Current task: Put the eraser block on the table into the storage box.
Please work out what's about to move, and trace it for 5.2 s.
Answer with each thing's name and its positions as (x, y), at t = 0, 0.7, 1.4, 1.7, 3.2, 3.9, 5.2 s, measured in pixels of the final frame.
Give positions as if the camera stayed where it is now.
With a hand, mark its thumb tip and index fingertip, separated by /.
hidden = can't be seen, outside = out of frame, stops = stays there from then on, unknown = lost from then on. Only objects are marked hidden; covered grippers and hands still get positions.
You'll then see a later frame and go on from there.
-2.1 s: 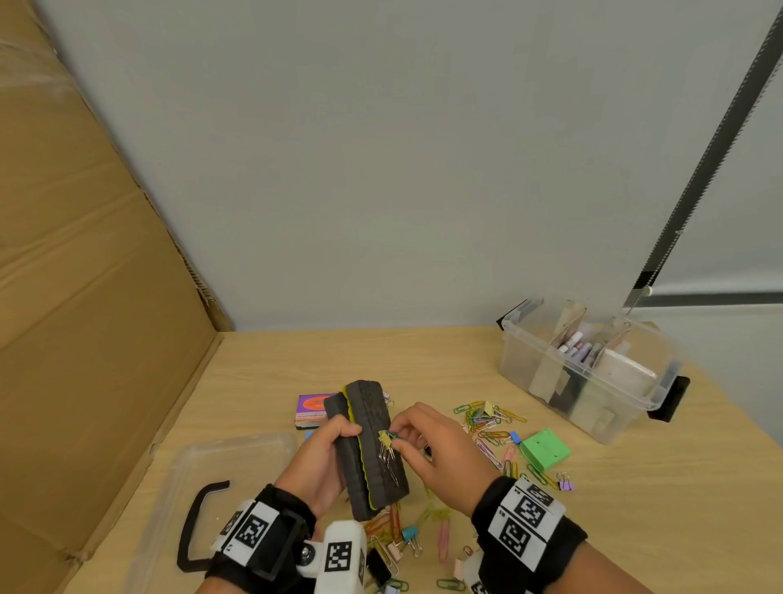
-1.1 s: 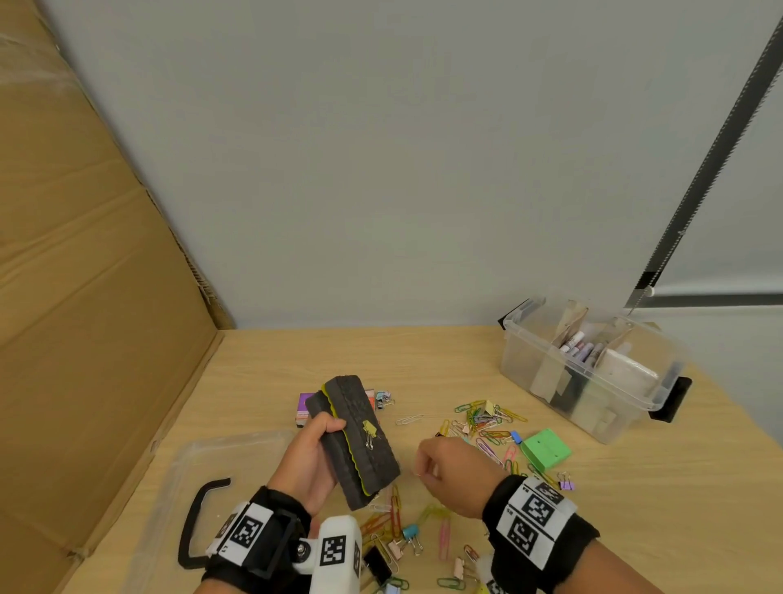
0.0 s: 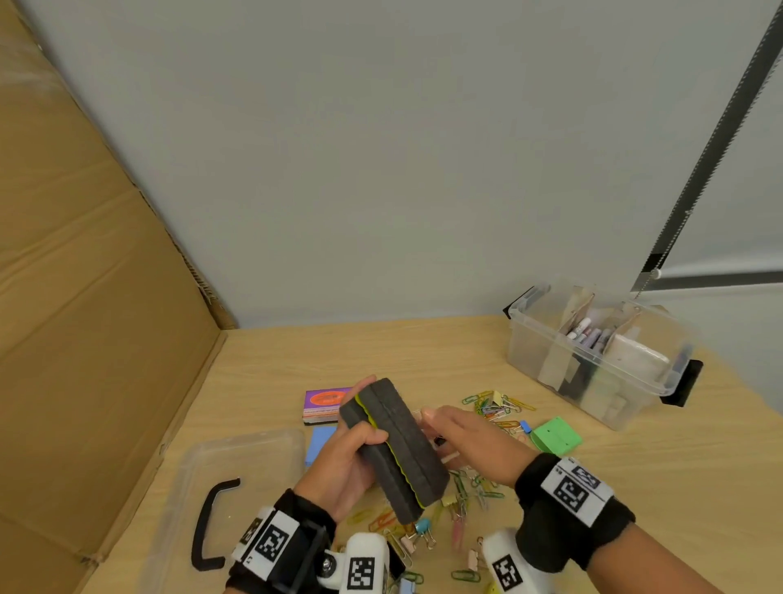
black and yellow eraser block: (394, 448) (442, 465) (520, 438) (571, 407) (656, 344) (538, 341) (464, 345)
eraser with orange and purple label: (327, 404) (361, 401) (370, 367) (429, 350) hidden (605, 304) hidden
left hand: (390, 440)/(387, 385) (357, 424)/(354, 384) (358, 352)/(381, 364) (419, 331)/(432, 346) (677, 350)/(638, 303) (563, 372)/(535, 314) (492, 367)/(463, 320)
right hand: (422, 412)/(414, 428) (422, 452)/(450, 451) (512, 409)/(515, 396) (565, 381)/(565, 364) (654, 329)/(664, 318) (588, 327)/(563, 298) (549, 341)/(531, 334)

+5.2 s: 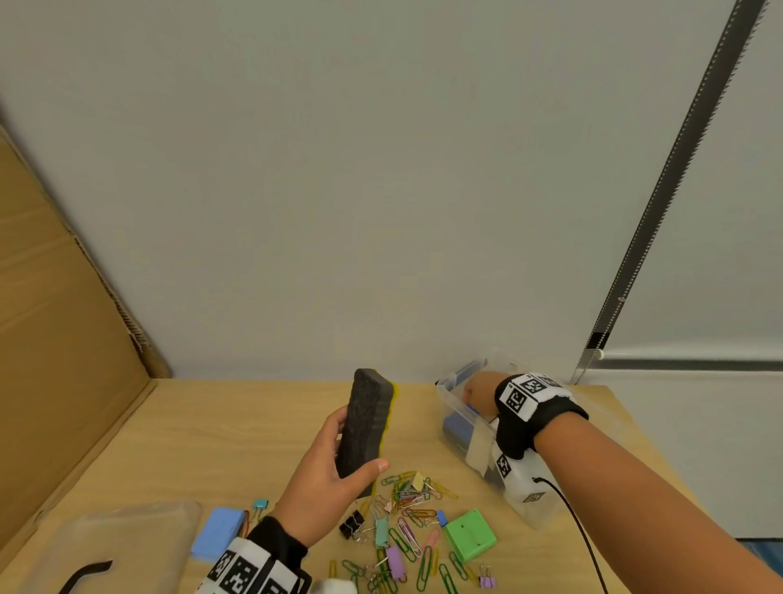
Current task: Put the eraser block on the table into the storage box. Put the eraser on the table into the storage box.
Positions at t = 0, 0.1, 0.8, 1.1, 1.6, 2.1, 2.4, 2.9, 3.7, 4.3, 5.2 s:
black and yellow eraser block: (365, 429) (373, 430) (503, 354) (474, 375) (473, 393) (471, 414) (470, 428) stops
green block: (470, 535) (470, 535) (470, 535) (470, 535) (470, 535) (470, 535) (463, 523) (451, 504) (489, 359) (472, 411) (467, 421)
blue block: (219, 533) (219, 533) (219, 533) (219, 533) (219, 533) (219, 533) (226, 527) (237, 518) (271, 507) (273, 496) (458, 427)
left hand: (386, 458)/(364, 403) (392, 464)/(368, 403) (463, 387)/(452, 365) (457, 405)/(447, 379) (456, 411)/(448, 383) (379, 471)/(382, 437) (254, 499)/(251, 469) (244, 525)/(238, 491) (285, 494)/(283, 481) (287, 496)/(281, 466) (474, 447)/(449, 408)
right hand: (483, 419)/(467, 410) (459, 383)/(449, 382) (501, 351)/(498, 341) (482, 388)/(476, 370) (483, 429)/(481, 397) (460, 425)/(449, 399) (441, 514)/(455, 472) (435, 513)/(460, 480) (505, 334)/(490, 341) (469, 427)/(470, 407) (464, 419)/(455, 417)

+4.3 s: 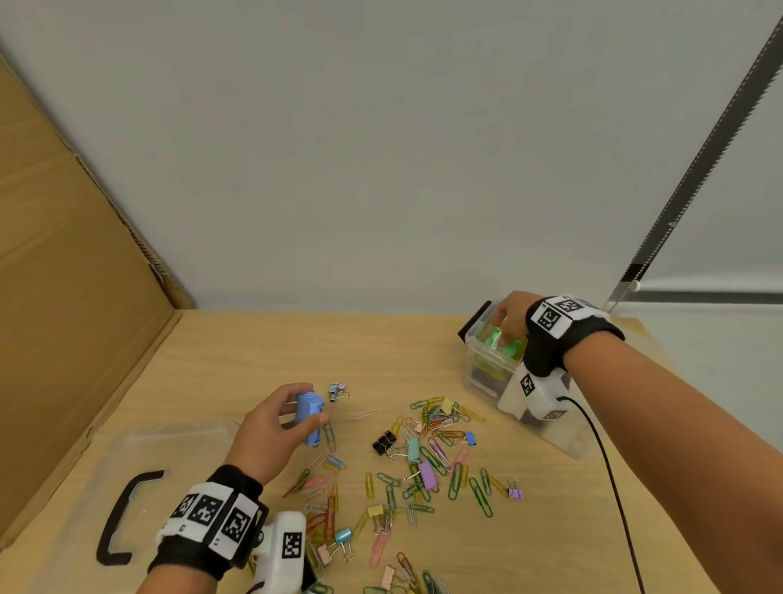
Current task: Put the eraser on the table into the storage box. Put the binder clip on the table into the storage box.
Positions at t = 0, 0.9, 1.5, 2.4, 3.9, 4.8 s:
green block: (502, 340) (497, 351) (493, 357) stops
blue block: (311, 415) (501, 351) (514, 323) (505, 336) stops
black binder clip: (384, 442) (384, 442) (384, 442) (384, 442) (362, 452) (377, 442)
mint green binder clip: (414, 448) (414, 448) (414, 448) (414, 448) hidden (385, 459)
purple binder clip: (428, 475) (428, 475) (428, 475) (428, 475) (421, 438) hidden
left hand: (324, 416)/(315, 389) (517, 371)/(491, 333) (499, 343)/(484, 313) (393, 347)/(402, 336) (375, 464)/(371, 442) (373, 427)/(376, 417)
right hand: (499, 355)/(499, 336) (505, 344)/(493, 343) (511, 323)/(518, 305) (530, 339)/(513, 327) (405, 457)/(394, 421) (380, 456)/(356, 417)

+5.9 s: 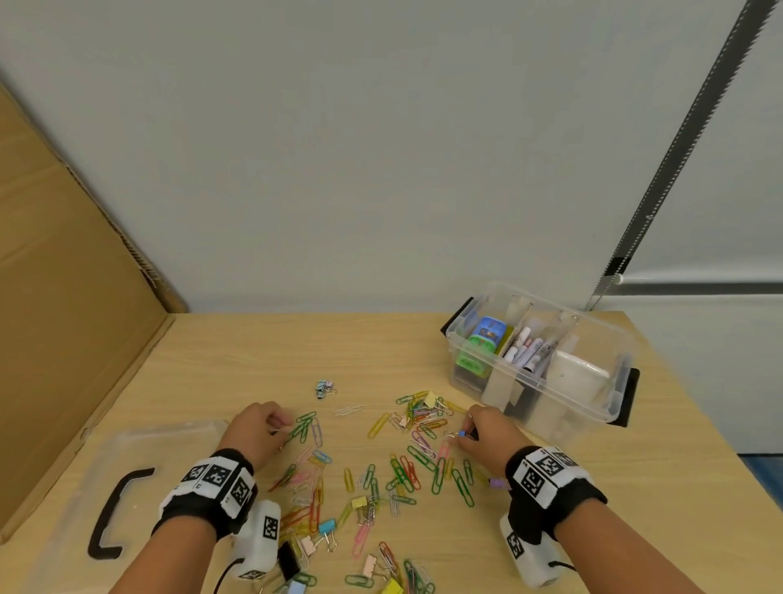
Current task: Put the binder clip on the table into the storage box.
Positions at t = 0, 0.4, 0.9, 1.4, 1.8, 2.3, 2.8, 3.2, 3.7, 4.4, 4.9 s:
black binder clip: (529, 382) (601, 361) hidden hidden hidden hidden hidden hidden hidden hidden hidden
small blue binder clip: (462, 434) (570, 345) hidden hidden hidden hidden hidden hidden hidden hidden hidden
bunch of tiny binder clips: (324, 389) (324, 389) (324, 389) (324, 389) (324, 389) (324, 389) (324, 389) (329, 388) (324, 393) (315, 400) (346, 423)
pale yellow binder clip: (431, 400) (431, 400) (431, 400) (431, 400) (431, 400) (431, 400) (431, 400) hidden hidden hidden (503, 369)
left hand: (284, 432)/(290, 428) (331, 424)/(340, 420) (367, 439)/(376, 433) (446, 386)/(464, 367) (605, 325)/(618, 326) (579, 341)/(590, 328) (324, 402)/(325, 377) (320, 400)/(334, 374) (310, 394)/(318, 392) (321, 404)/(325, 401) (353, 413)/(357, 411)
right hand: (454, 434)/(464, 434) (562, 348)/(572, 343) (576, 344)/(578, 333) (612, 367)/(614, 343) (618, 366)/(622, 337) (617, 366)/(620, 338) (534, 379)/(530, 347) (411, 419)/(408, 416) (396, 424)/(400, 420) (418, 407)/(434, 393) (492, 373)/(500, 370)

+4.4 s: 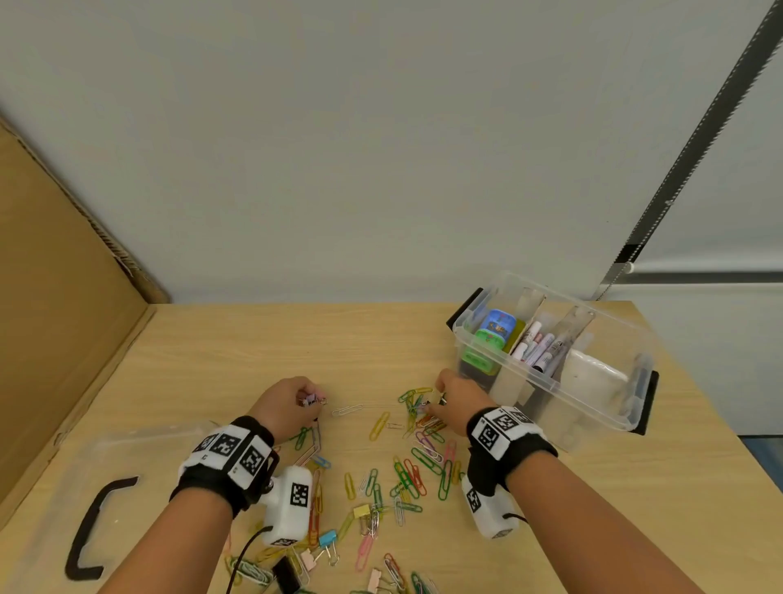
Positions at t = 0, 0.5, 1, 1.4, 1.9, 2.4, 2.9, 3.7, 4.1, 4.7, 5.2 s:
bunch of tiny binder clips: (311, 399) (345, 427) (389, 433) (477, 391) hidden hidden hidden hidden hidden hidden hidden
large yellow binder clip: outside outside outside outside outside outside outside (366, 551) hidden hidden hidden
pink binder clip: hidden hidden hidden hidden hidden hidden outside outside outside (422, 561) (624, 338)
small yellow binder clip: (361, 511) (361, 511) (361, 511) (361, 511) (361, 511) (361, 511) (361, 511) (361, 511) (361, 511) (357, 512) (382, 449)
left hand: (317, 404)/(321, 401) (352, 416)/(356, 413) (406, 431)/(411, 432) (498, 397)/(507, 394) (632, 347)/(628, 329) (588, 346)/(592, 341) (414, 543)/(422, 537) (377, 562)/(385, 555) (350, 491)/(344, 496) (363, 520)/(363, 498) (409, 462)/(392, 453)
right hand: (420, 406)/(437, 390) (508, 378)/(516, 373) (600, 338)/(610, 324) (623, 376)/(640, 344) (633, 376)/(648, 338) (632, 382)/(652, 345) (501, 481)/(495, 473) (450, 541)/(453, 547) outside (403, 580)/(401, 566) (603, 347)/(606, 332)

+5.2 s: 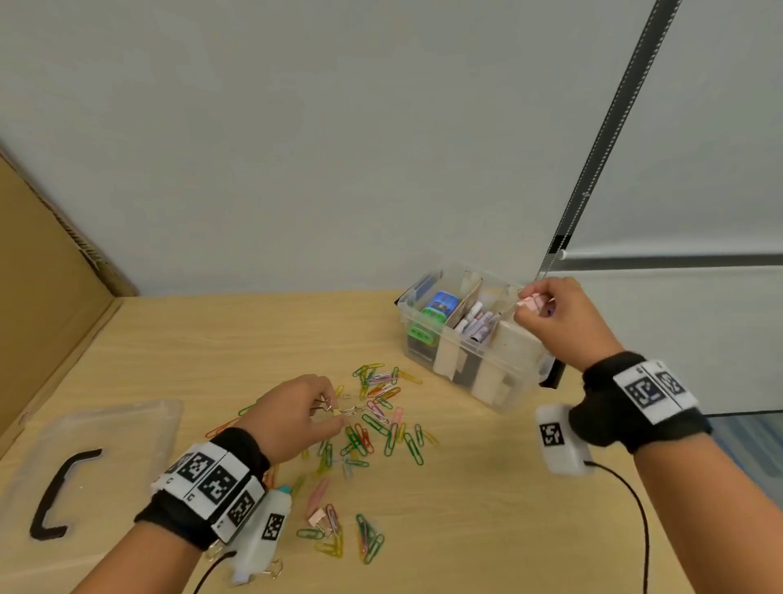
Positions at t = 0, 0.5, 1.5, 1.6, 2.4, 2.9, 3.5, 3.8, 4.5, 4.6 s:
small yellow binder clip: (328, 405) (341, 410) (352, 388) (349, 389) (498, 330) hidden hidden hidden hidden hidden
large light blue binder clip: (245, 567) (245, 567) (245, 567) (245, 567) (245, 567) (245, 567) (245, 567) (245, 567) (302, 458) (313, 449)
left hand: (352, 415)/(337, 408) (361, 413)/(353, 409) (375, 389)/(363, 390) (371, 389)/(359, 391) (509, 332)/(494, 323) (526, 317)/(539, 307) (264, 397)/(285, 387) (232, 520)/(241, 492) (243, 527)/(247, 501) (239, 526)/(245, 500)
right hand: (514, 310)/(518, 297) (515, 310)/(504, 300) (409, 398)/(409, 402) (404, 404)/(401, 408) (546, 339)/(551, 314) (554, 342)/(554, 313) (498, 377)/(503, 335) (300, 483)/(303, 483) (299, 467)/(300, 463) (317, 443)/(308, 445)

